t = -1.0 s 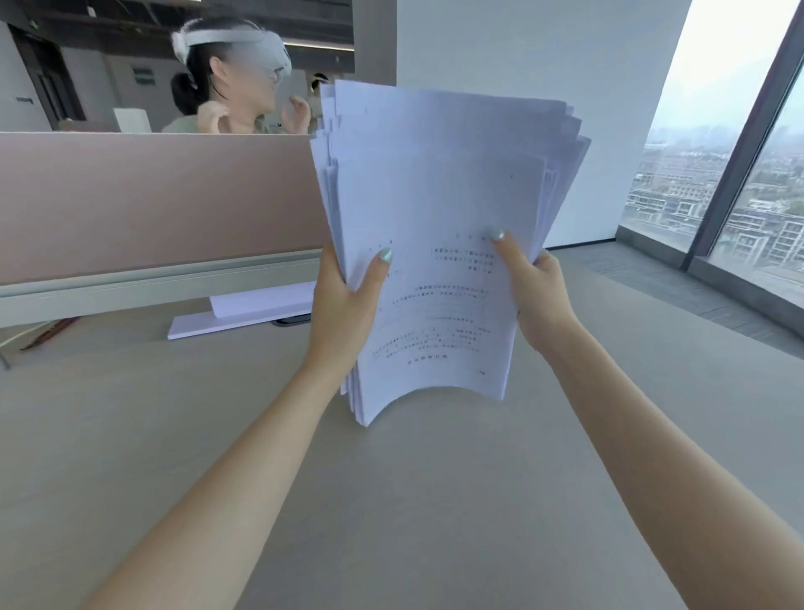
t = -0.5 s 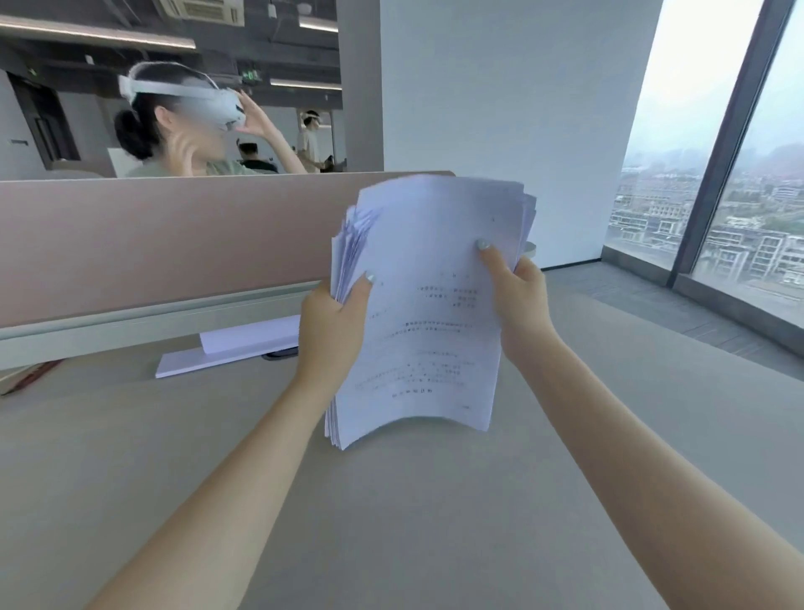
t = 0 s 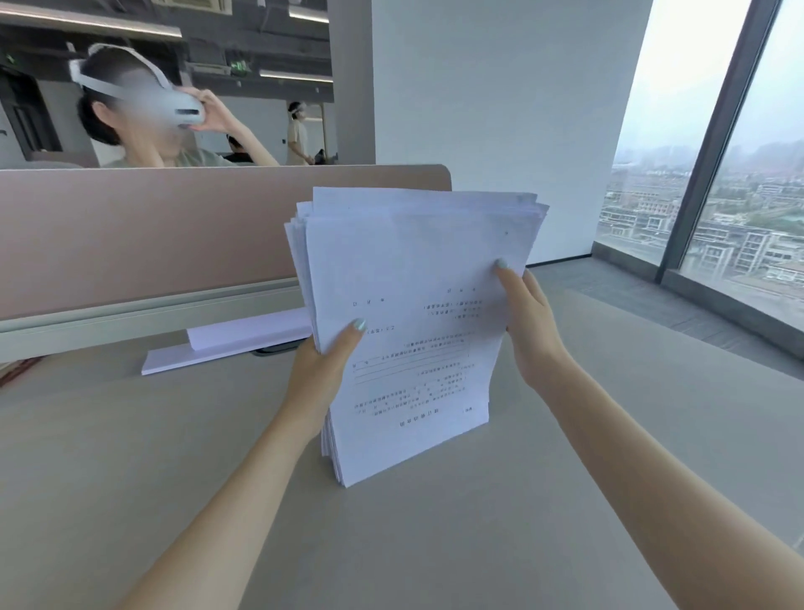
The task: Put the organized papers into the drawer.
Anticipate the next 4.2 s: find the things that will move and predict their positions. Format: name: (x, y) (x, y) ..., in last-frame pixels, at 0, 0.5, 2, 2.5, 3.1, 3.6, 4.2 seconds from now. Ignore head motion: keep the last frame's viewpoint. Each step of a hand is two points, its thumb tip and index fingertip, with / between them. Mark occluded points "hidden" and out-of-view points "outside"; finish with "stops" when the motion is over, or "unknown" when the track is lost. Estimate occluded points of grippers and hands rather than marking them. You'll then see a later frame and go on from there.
stack of printed white papers: (415, 330) (417, 322) (415, 333) (402, 325) (398, 329) (399, 330) (401, 320)
left hand: (364, 316)/(367, 310) (374, 335)/(371, 327) (376, 324)/(380, 318) (337, 274)/(350, 277) (320, 229)/(349, 248) (354, 311)/(355, 305) (361, 327)/(361, 317)
right hand: (497, 260)/(484, 253) (488, 262)/(485, 261) (469, 261)/(451, 274) (462, 240)/(447, 241) (481, 174)/(473, 210) (443, 302)/(429, 309) (443, 361)/(429, 354)

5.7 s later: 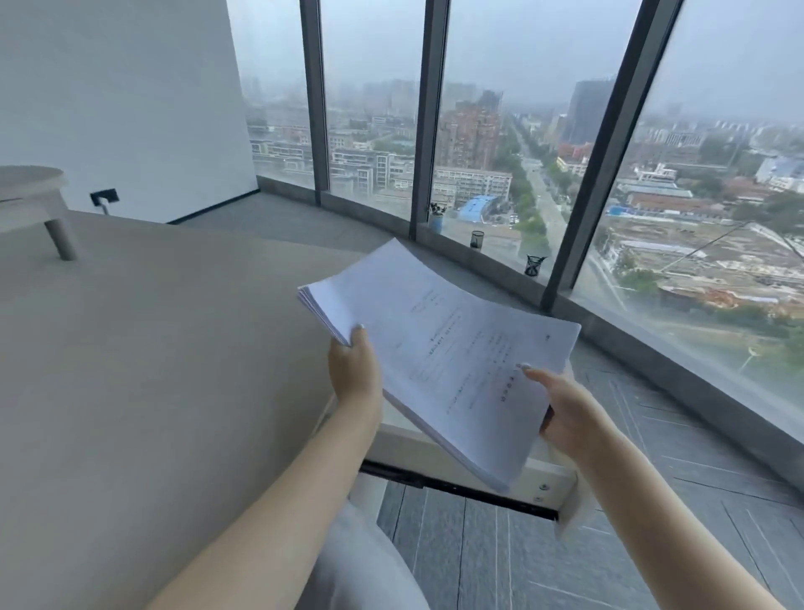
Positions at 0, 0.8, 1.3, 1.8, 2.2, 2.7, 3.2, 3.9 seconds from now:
stack of printed white papers: (442, 352) (452, 371) (448, 376) (452, 374) (456, 384) (456, 384) (456, 384) hidden
beige desk drawer with lock: (465, 455) (465, 455) (465, 455) (465, 455) (465, 455) (444, 409) (402, 398) (381, 390)
right hand: (523, 362)/(511, 353) (509, 379)/(505, 379) (507, 390)/(524, 394) (513, 386)/(533, 381) (550, 453)/(571, 410) (534, 470)/(558, 420) (422, 456)/(452, 398) (349, 451)/(365, 401)

